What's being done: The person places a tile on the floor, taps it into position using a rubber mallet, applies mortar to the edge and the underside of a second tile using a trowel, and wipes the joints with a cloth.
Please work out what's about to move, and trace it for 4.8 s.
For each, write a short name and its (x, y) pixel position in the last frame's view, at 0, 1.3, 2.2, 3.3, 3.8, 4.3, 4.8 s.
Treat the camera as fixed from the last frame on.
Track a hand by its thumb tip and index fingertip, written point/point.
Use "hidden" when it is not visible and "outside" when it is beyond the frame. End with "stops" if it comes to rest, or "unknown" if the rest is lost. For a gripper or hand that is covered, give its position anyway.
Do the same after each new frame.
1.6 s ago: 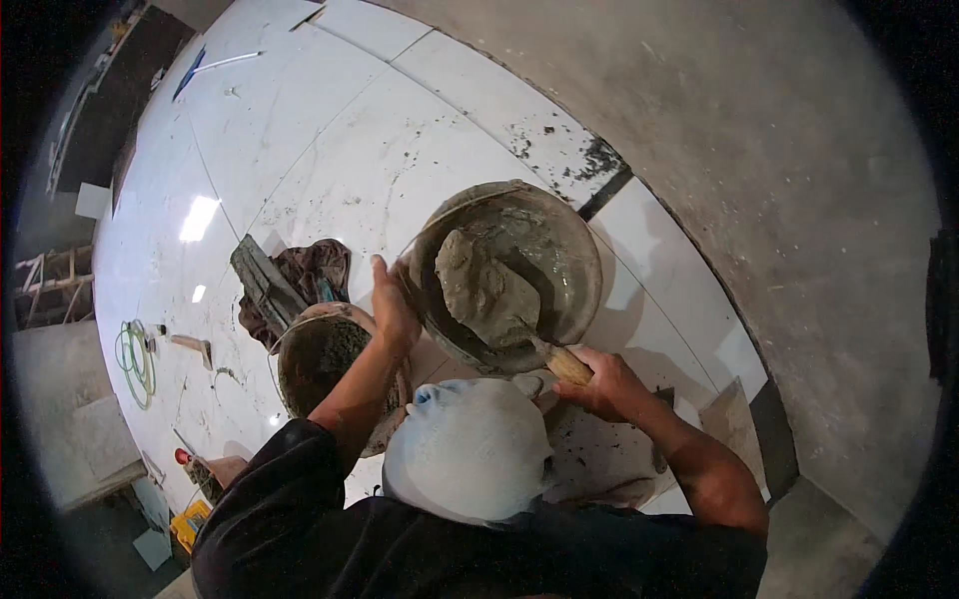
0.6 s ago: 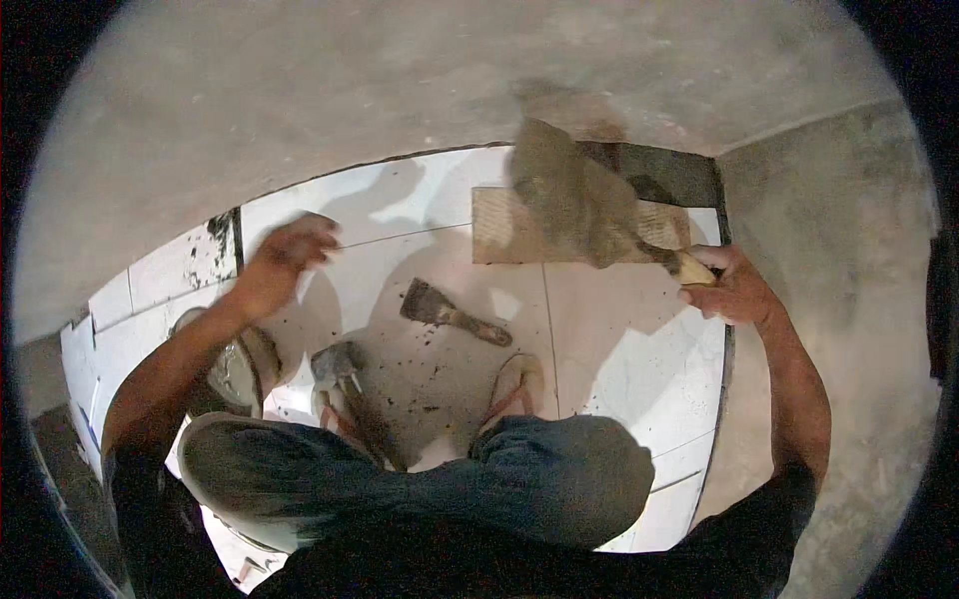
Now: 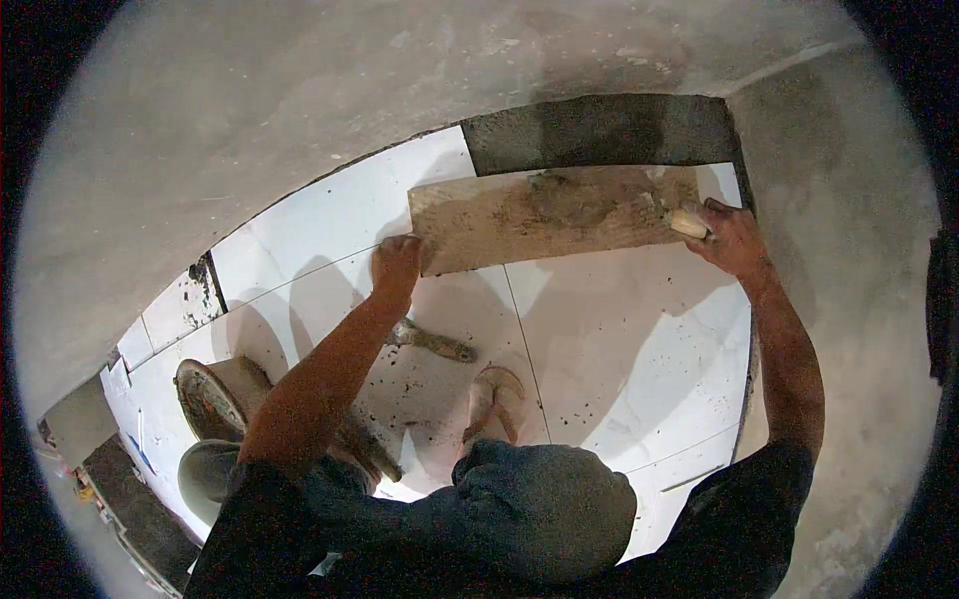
wooden-handled trowel: (637, 210) (687, 186) (726, 165) (655, 240) (664, 186) (665, 173) (684, 169)
long cut white tile: (551, 214) (548, 212) (546, 216) (540, 229) (527, 195) (516, 190) (518, 190)
left hand: (430, 251)/(422, 244) (412, 207)/(417, 219) (401, 203)/(426, 206) (405, 234)/(428, 229) (393, 222)/(414, 213) stops
right hand: (694, 244)/(697, 211) (694, 245)/(715, 228) (691, 217)/(704, 215) (673, 276)/(675, 283) (689, 213)/(692, 233) (689, 190)/(692, 210) (709, 190)/(710, 204)

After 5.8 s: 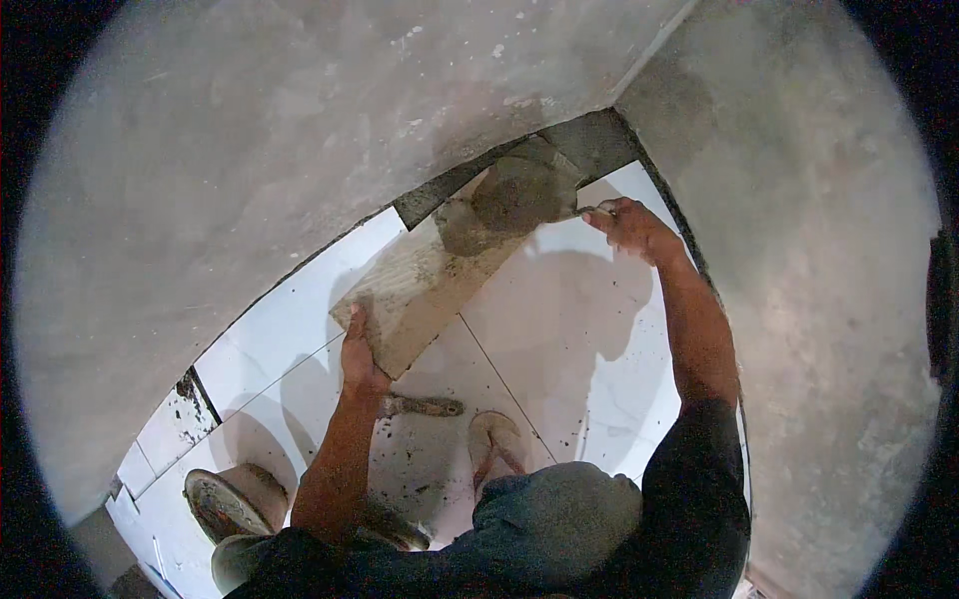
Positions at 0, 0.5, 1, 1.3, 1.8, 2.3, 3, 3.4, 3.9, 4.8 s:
wooden-handled trowel: (560, 207) (585, 186) (605, 184) (539, 225) (540, 206) (536, 218) (475, 292) (451, 333) (507, 230) (437, 353)
long cut white tile: (456, 252) (464, 241) (473, 238) (448, 255) (454, 251) (457, 250) (448, 256) (446, 255) (443, 253) (433, 258)
left hand: (355, 304)/(380, 294) (355, 305)/(376, 295) (362, 304)/(385, 294) (354, 302)/(379, 289) (355, 301)/(386, 294) (339, 304)/(385, 281) (334, 310)/(383, 281) (336, 308)/(386, 274) (335, 302)/(388, 273) (331, 301)/(375, 267)
right hand: (589, 216)/(604, 227) (602, 200)/(609, 220) (623, 188)/(628, 214) (574, 236)/(583, 252) (561, 225)/(582, 224) (569, 220)/(566, 255) (503, 298)/(518, 321) (478, 350)/(505, 359) (531, 220)/(537, 259) (471, 367)/(500, 375)

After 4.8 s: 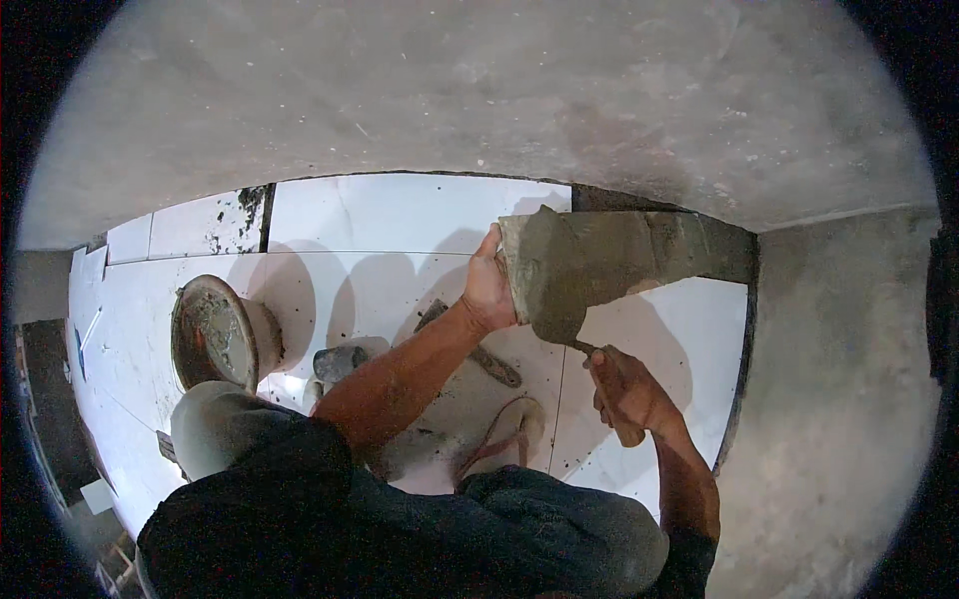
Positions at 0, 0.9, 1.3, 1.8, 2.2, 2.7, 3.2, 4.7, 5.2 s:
wooden-handled trowel: (563, 326) (567, 324) (594, 359) (594, 321) (559, 339) (597, 338) (569, 327) (630, 337) (676, 295)
left hand: (500, 223)/(559, 226) (501, 224)/(550, 225) (501, 225)/(551, 226) (474, 214)/(534, 226) (480, 214)/(529, 232) (468, 219)/(524, 236) (466, 216)/(519, 232) (493, 224)/(523, 222) (501, 232)/(529, 229)
right hand: (595, 354)/(593, 375) (608, 334)/(611, 364) (635, 385)/(639, 402) (615, 370)/(620, 367) (592, 386)/(588, 380) (615, 397)/(624, 382) (579, 393)/(596, 376) (649, 371)/(639, 386) (683, 327)/(685, 325)

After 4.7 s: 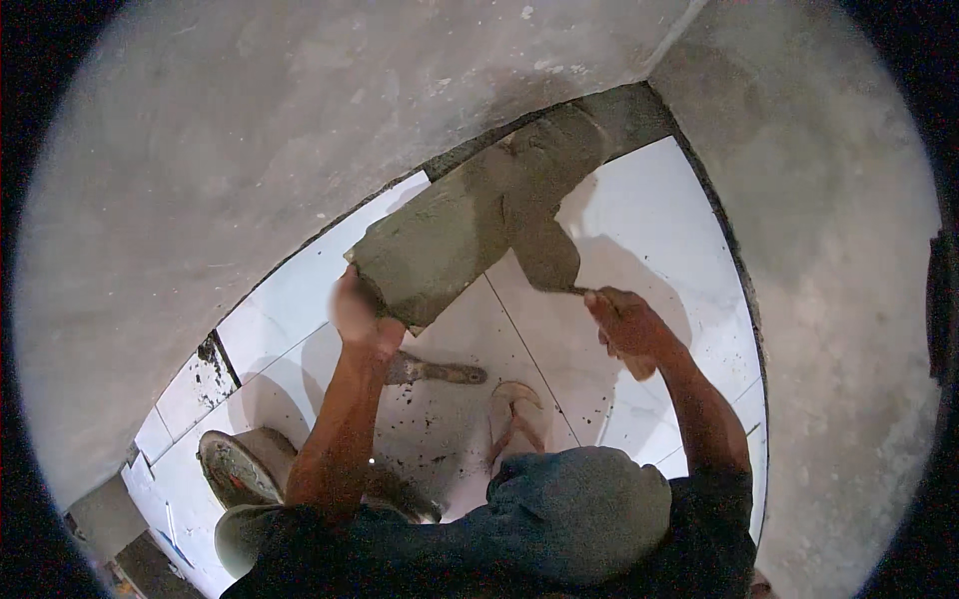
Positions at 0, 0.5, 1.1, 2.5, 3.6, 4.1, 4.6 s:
wooden-handled trowel: (554, 273) (588, 197) (559, 186) (592, 161) (684, 140) (515, 187) (237, 465)
long cut white tile: (472, 217) (491, 215) (477, 224) (483, 212) (496, 205) (444, 229) (448, 210)
left hand: (351, 264)/(380, 242) (362, 266)/(389, 244) (362, 275)/(388, 253) (362, 276)/(388, 256) (376, 272)/(400, 252) (378, 258)/(405, 239) (376, 266)/(402, 249)
right hand: (593, 295)/(599, 312) (614, 224)/(620, 219) (586, 192)/(594, 212) (610, 182)/(625, 192) (693, 169)/(706, 186) (580, 246)/(576, 240) (247, 468)/(259, 452)

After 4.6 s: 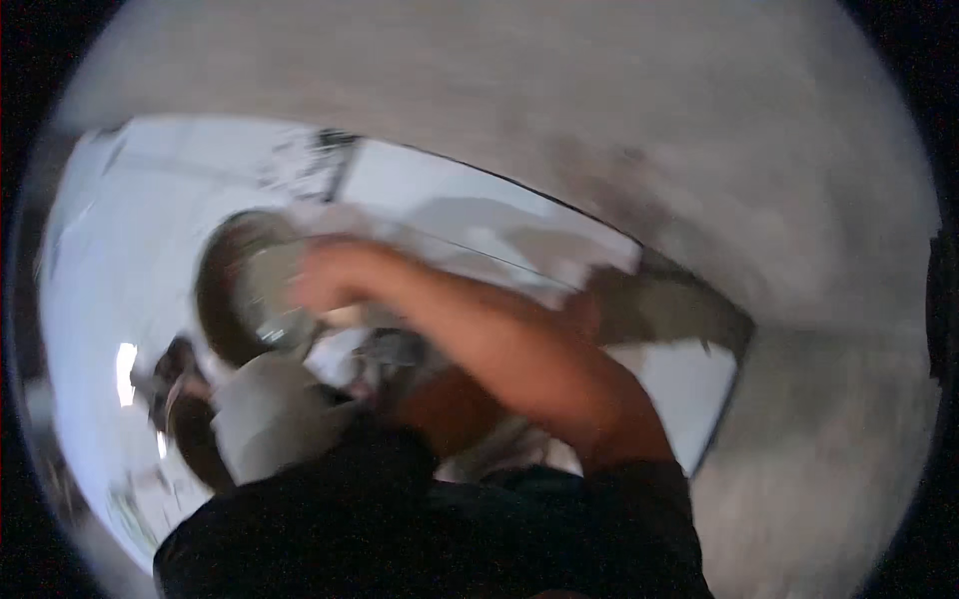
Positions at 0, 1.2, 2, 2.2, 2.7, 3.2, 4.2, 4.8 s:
long cut white tile: (659, 307) (724, 319) (771, 318) (774, 312) (793, 346) (740, 280) (681, 310) (681, 303)
left hand: (580, 278)/(597, 285) (703, 261)/(710, 281) (794, 323)/(803, 313) (802, 323)/(808, 304) (807, 324)/(812, 312) (764, 300)/(770, 298) (610, 278)/(602, 278) (616, 263)/(612, 266)
right hand: (307, 309)/(332, 304) (712, 339)/(727, 338) (772, 343)/(770, 340) (767, 333)/(770, 332) (715, 300)/(703, 285) (719, 288)/(713, 280) (706, 340)/(700, 342) (710, 331)/(708, 328)

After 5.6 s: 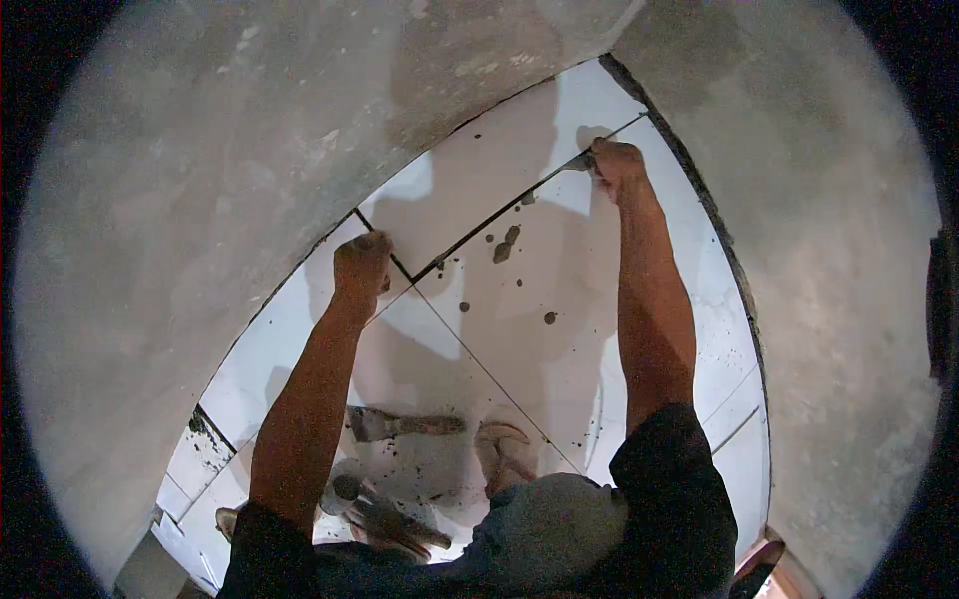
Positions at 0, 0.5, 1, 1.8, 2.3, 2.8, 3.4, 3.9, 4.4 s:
long cut white tile: (499, 162) (456, 175) stops
metal putty scraper: (405, 424) (405, 424) (405, 424) (434, 263) (375, 286) (185, 498) (234, 545) (223, 544) hidden
left hand: (395, 239)/(393, 253) (318, 363)/(316, 349) (205, 555)/(200, 535) (346, 338)/(334, 320) (352, 306)/(353, 295) (190, 574)/(155, 544) (275, 582)/(269, 571) (275, 579)/(260, 568) (217, 580)/(208, 566)
right hand: (588, 151)/(592, 159) (572, 120)/(579, 105) (404, 335)/(398, 304) (496, 260)/(469, 227) (417, 274)/(398, 254) (200, 478)/(168, 464) (227, 530)/(224, 532) (233, 541)/(227, 535) outside

